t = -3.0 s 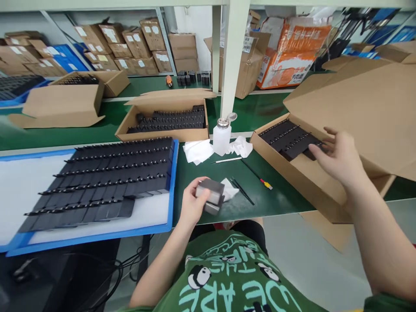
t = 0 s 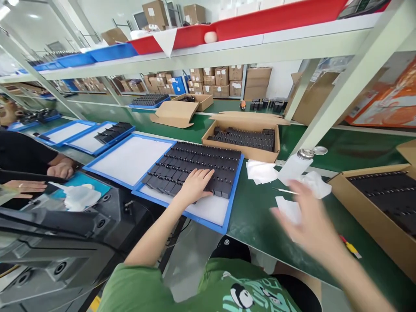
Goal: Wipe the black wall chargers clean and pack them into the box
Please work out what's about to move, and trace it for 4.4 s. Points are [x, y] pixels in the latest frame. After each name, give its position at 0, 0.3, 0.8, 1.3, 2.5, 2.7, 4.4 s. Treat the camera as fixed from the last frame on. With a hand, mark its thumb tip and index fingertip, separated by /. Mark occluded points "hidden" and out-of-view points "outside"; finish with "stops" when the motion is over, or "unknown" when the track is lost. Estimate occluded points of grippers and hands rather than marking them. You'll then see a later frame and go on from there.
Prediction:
white wiping cloth: [288, 209] [288, 209] [288, 209] [288, 209] [251, 228] [310, 234] hidden
row of black wall chargers: [219, 187] [217, 187] [215, 187] [274, 235] [271, 230] stops
black wall charger: hidden hidden hidden [260, 229] [252, 218] [251, 224] [251, 224]
left hand: [214, 193]/[215, 175] [214, 192]/[214, 181] [209, 190]/[214, 179] [259, 240]/[265, 217] [243, 226]/[256, 202] [240, 226]/[240, 191] [249, 237]/[250, 200]
right hand: [267, 207]/[273, 182] [218, 194]/[220, 176] [216, 195]/[218, 180] [274, 248]/[279, 216] [257, 249]/[239, 235] [336, 256]/[329, 232] unknown

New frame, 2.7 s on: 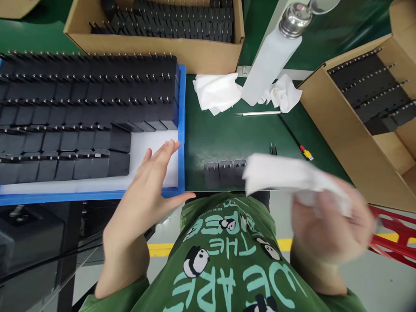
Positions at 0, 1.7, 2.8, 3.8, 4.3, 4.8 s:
white wiping cloth: [292, 178] hidden [342, 104] [305, 43] [287, 111] [270, 179]
left hand: [196, 189]/[177, 141] [211, 192]/[203, 147] [215, 187]/[201, 141] [189, 194]/[179, 175] [206, 190]/[201, 161] [226, 185]/[226, 145]

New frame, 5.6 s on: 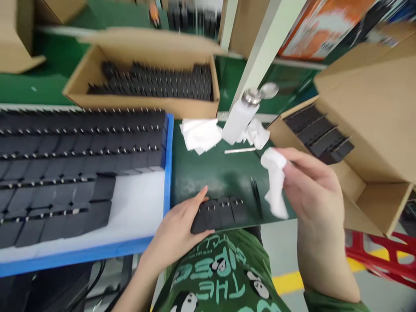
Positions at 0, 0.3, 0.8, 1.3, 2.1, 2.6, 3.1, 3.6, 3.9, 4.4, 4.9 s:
white wiping cloth: [275, 179] [259, 119] [252, 95] [254, 96] [254, 94] [254, 95] [254, 93] [292, 128] [238, 216] [191, 226] [217, 219]
black wall charger: [200, 220] [200, 213] [200, 212] [200, 212] [199, 213] [201, 212] [201, 212] [201, 212] [198, 217] [199, 212] [198, 217]
left hand: [207, 225]/[205, 186] [205, 222]/[203, 182] [209, 225]/[206, 183] [210, 225]/[205, 184] [209, 225]/[205, 184] [211, 226]/[205, 184] [211, 226]/[205, 184] [210, 225]/[205, 183] [210, 230]/[204, 187] [192, 216]/[204, 189] [207, 227]/[203, 186]
right hand: [281, 163]/[277, 152] [262, 92]/[246, 92] [247, 106]/[247, 91] [249, 101]/[246, 94] [247, 103]/[245, 94] [246, 103]/[245, 93] [248, 105]/[245, 94] [302, 143]/[294, 121] [250, 229]/[242, 219] [201, 245]/[189, 233] [225, 228]/[215, 211]

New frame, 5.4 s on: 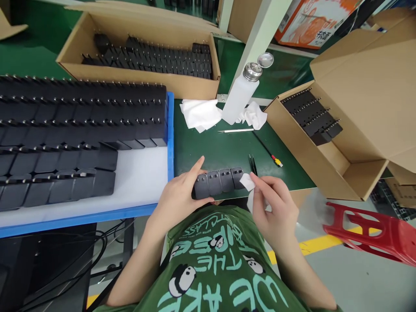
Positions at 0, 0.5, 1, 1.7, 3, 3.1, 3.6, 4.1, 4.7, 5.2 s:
white wiping cloth: [248, 183] [217, 193] [222, 181] [230, 176] [207, 178] [214, 176] [243, 168] [227, 153] stops
row of black wall chargers: [223, 181] [226, 181] [231, 178] [227, 181] [227, 177] [227, 175] [227, 174] [228, 181] stops
black wall charger: [201, 187] [201, 190] [216, 188] [217, 187] [200, 182] [201, 180] [201, 180] [205, 178] [193, 196] [226, 242]
black tweezers: [253, 166] [253, 166] [253, 166] [253, 166] [253, 166] [253, 166] [253, 166] [253, 166] [300, 167] [395, 249]
left hand: [208, 196]/[205, 157] [209, 192]/[211, 161] [223, 188]/[225, 171] [223, 189]/[225, 171] [228, 195]/[244, 184] [228, 195]/[244, 184] [226, 194]/[243, 185] [230, 194]/[225, 187] [207, 199]/[191, 170] [259, 250]/[255, 209]
right hand: [259, 192]/[247, 178] [230, 199]/[215, 188] [234, 193]/[224, 176] [239, 186]/[230, 172] [214, 170]/[210, 182] [219, 166]/[212, 179] [248, 162]/[243, 173] [259, 158]/[262, 149] [300, 163]/[298, 157] [312, 249]/[308, 237]

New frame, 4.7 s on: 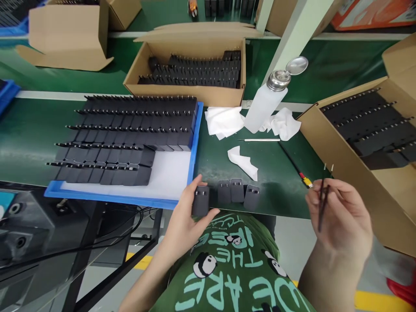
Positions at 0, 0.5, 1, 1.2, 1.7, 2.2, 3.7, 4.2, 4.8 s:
black wall charger: [201, 201] [209, 259] [215, 268] [216, 268] [219, 263] [217, 262] [215, 267] [214, 263] [214, 263]
black tweezers: [323, 199] hidden hidden hidden hidden hidden hidden outside outside
left hand: [213, 206]/[202, 177] [242, 280]/[243, 237] [244, 286]/[248, 249] [245, 288]/[249, 252] [249, 286]/[251, 247] [248, 285]/[249, 246] [246, 292]/[246, 254] [243, 285]/[244, 245] [242, 287]/[245, 245]
right hand: [331, 192]/[330, 185] [298, 309]/[284, 295] unknown

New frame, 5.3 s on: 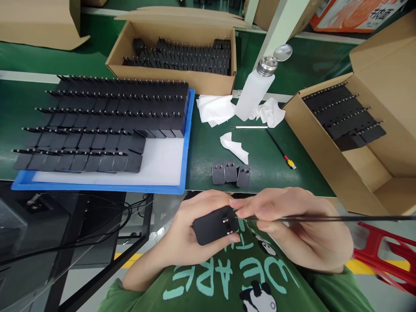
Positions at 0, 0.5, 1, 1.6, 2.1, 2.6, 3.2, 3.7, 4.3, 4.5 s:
black tweezers: [322, 218] [320, 217] [317, 218] [311, 214] [308, 215] [307, 214] [308, 215] [307, 210] [307, 208] [306, 204]
left hand: [240, 242]/[242, 204] [238, 240]/[239, 203] [240, 241]/[241, 205] [238, 237]/[239, 203] [237, 236]/[236, 204] stops
right hand: [258, 223]/[256, 224] [256, 225]/[255, 227] [254, 222]/[251, 221] [251, 218]/[248, 217] [249, 218]/[245, 219] [247, 219]/[243, 218] [250, 220]/[246, 218] [251, 219]/[245, 216] [250, 217]/[250, 217] [251, 214]/[251, 216]

